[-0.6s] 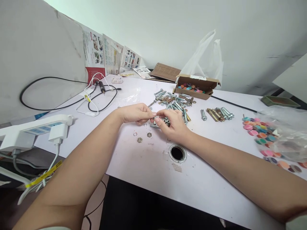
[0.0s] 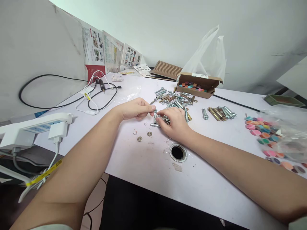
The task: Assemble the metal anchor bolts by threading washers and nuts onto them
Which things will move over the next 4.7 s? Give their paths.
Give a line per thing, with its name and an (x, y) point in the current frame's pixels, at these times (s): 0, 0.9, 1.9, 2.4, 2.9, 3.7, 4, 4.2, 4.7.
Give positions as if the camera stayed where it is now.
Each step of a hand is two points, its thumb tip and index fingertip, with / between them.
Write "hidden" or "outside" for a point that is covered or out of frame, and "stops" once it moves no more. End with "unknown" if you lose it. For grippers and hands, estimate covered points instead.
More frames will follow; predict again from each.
silver anchor bolt with sleeve: (153, 112) (152, 110) (155, 113) (155, 112) (148, 105) (148, 100) (144, 99) (145, 99) (147, 101)
left hand: (157, 108)/(151, 117) (156, 107)/(150, 114) (157, 112)/(152, 118) (156, 109)/(154, 117) (148, 103)/(149, 113) (148, 96)/(150, 106) (146, 98)/(143, 105) (147, 99)/(143, 106) (150, 100)/(144, 106)
right hand: (157, 119)/(157, 116) (150, 125)/(144, 122) (158, 110)/(157, 116) (160, 111)/(156, 113) (159, 116)/(156, 111) (156, 126)/(152, 120) (170, 120)/(166, 118) (176, 125)/(180, 125) (174, 129)/(186, 128)

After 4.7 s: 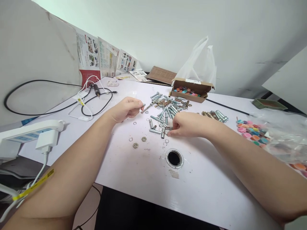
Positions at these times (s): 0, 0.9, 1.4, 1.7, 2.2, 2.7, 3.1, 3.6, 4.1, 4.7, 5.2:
silver anchor bolt with sleeve: (142, 106) (149, 116) (151, 119) (150, 119) (149, 115) (147, 116) (145, 118) (142, 116) (144, 117) (144, 116) (148, 118)
silver hex nut: (167, 132) (153, 116) (154, 120) (153, 119) (152, 115) (150, 116) (148, 118) (145, 115) (147, 117) (147, 116) (150, 119)
left hand: (145, 105)/(139, 112) (152, 114)/(147, 124) (154, 118)/(146, 127) (154, 117)/(146, 127) (152, 111)/(147, 124) (152, 108)/(140, 125) (152, 111)/(138, 121) (148, 109)/(134, 116) (150, 109)/(135, 117) (151, 108)/(136, 117) (153, 110)/(138, 119)
right hand: (170, 133)/(181, 133) (154, 121)/(152, 115) (154, 125)/(154, 118) (155, 126)/(164, 130) (158, 126)/(155, 114) (156, 131)/(162, 136) (157, 129)/(159, 134) (156, 134)/(152, 123) (155, 134)/(152, 113) (155, 134)/(164, 139) (153, 123)/(155, 123)

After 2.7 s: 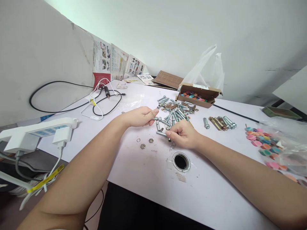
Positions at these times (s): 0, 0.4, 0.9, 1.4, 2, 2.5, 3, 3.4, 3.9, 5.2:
silver anchor bolt with sleeve: (156, 119) (155, 120) (153, 118) (154, 119) (155, 118) (157, 121) (158, 121) (160, 121) (161, 124) hidden
silver hex nut: (159, 119) (157, 121) (155, 118) (157, 119) (157, 118) (159, 121) (160, 121) (162, 122) (163, 124) hidden
left hand: (161, 112)/(148, 126) (161, 114)/(146, 123) (158, 112)/(144, 118) (159, 112)/(145, 119) (160, 112)/(145, 119) (162, 113)/(148, 121) (162, 114)/(149, 122) (163, 115)/(149, 122) (165, 116)/(151, 125) (153, 99)/(151, 108)
right hand: (165, 133)/(170, 138) (166, 132)/(166, 137) (164, 136)/(161, 126) (163, 136)/(161, 116) (164, 136)/(172, 142) (162, 126)/(163, 126) (161, 124)/(162, 121) (163, 126)/(160, 122) (162, 128)/(161, 124) unknown

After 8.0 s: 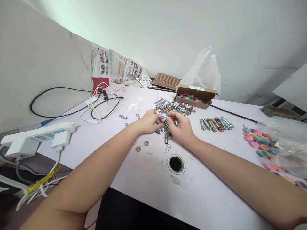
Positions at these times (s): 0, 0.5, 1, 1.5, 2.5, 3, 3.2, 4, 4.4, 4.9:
silver expansion sleeve: (165, 117) (170, 111) (167, 117) (161, 120) (159, 118) (152, 121) (152, 121) (154, 116) (153, 114) (150, 110)
short silver threaded bolt: hidden (159, 112) (151, 115) (156, 123) (158, 121) (152, 123) (152, 123) (153, 119) (153, 116) (150, 111)
left hand: (164, 125)/(161, 123) (158, 113)/(156, 115) (155, 121)/(156, 119) (154, 128)/(154, 128) (160, 127)/(156, 129) (154, 130)/(153, 129) (153, 131)/(154, 128) (153, 126)/(150, 127) (154, 121)/(155, 121) (151, 117)/(152, 116)
right hand: (168, 119)/(166, 117) (173, 113)/(173, 112) (169, 119)/(168, 115) (165, 122)/(161, 116) (165, 122)/(166, 104) (162, 128)/(158, 126) (161, 128)/(160, 127) (164, 119)/(165, 121) (162, 125)/(162, 128) (155, 140)/(152, 136)

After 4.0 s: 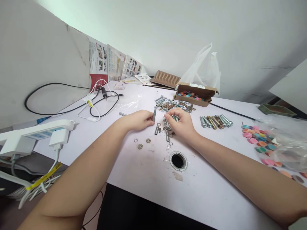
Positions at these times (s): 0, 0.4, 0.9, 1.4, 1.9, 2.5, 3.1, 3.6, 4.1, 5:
silver expansion sleeve: (154, 114) (154, 111) (151, 107) (148, 105) (150, 106) (151, 106) (150, 106) (151, 107) (151, 107) (158, 116)
short silver threaded bolt: (154, 116) (154, 113) (151, 109) (149, 107) (150, 107) (151, 108) (150, 107) (151, 108) (151, 109) (158, 117)
left hand: (154, 124)/(150, 124) (155, 119)/(156, 118) (153, 114)/(152, 114) (151, 112)/(151, 111) (152, 113)/(151, 113) (153, 114)/(152, 114) (152, 114)/(152, 114) (153, 115)/(151, 116) (153, 116)/(150, 117) (158, 123)/(155, 125)
right hand: (165, 116)/(166, 119) (163, 123)/(163, 125) (156, 137)/(154, 133) (164, 130)/(161, 122) (164, 129)/(166, 129) (166, 125)/(167, 125) (175, 120)/(173, 118) (173, 124)/(172, 125) (174, 123)/(166, 120) (168, 119)/(172, 124)

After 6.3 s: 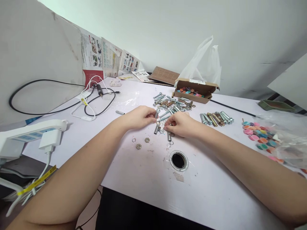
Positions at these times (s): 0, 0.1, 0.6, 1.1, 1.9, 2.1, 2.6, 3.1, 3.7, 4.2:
silver expansion sleeve: (157, 114) (157, 114) (159, 115) (161, 117) (157, 115) (157, 115) (156, 114) (163, 118) stops
short silver threaded bolt: (157, 116) (157, 115) (159, 117) (160, 118) (157, 117) (156, 116) (155, 115) (162, 119) stops
thin metal washer: (163, 130) (163, 130) (167, 111) (164, 112) (159, 112) (158, 112) (157, 111) (165, 115) (165, 117) (167, 118)
small silver hex nut: hidden hidden hidden hidden hidden hidden (162, 132) (167, 113) (167, 116) (169, 117)
left hand: (157, 120)/(153, 122) (157, 121)/(154, 123) (158, 123)/(153, 124) (158, 123)/(152, 125) (157, 122)/(152, 124) (156, 122)/(151, 124) (155, 121)/(151, 123) (160, 127)/(156, 130) (157, 128)/(151, 130) (157, 127)/(155, 130)
right hand: (166, 128)/(167, 132) (166, 129)/(168, 134) (168, 110)/(171, 117) (168, 112)/(168, 118) (161, 123)/(163, 125) (163, 123)/(162, 126) (159, 135)/(164, 132) (170, 114)/(167, 112) (168, 118)/(165, 118) (169, 125)/(180, 126)

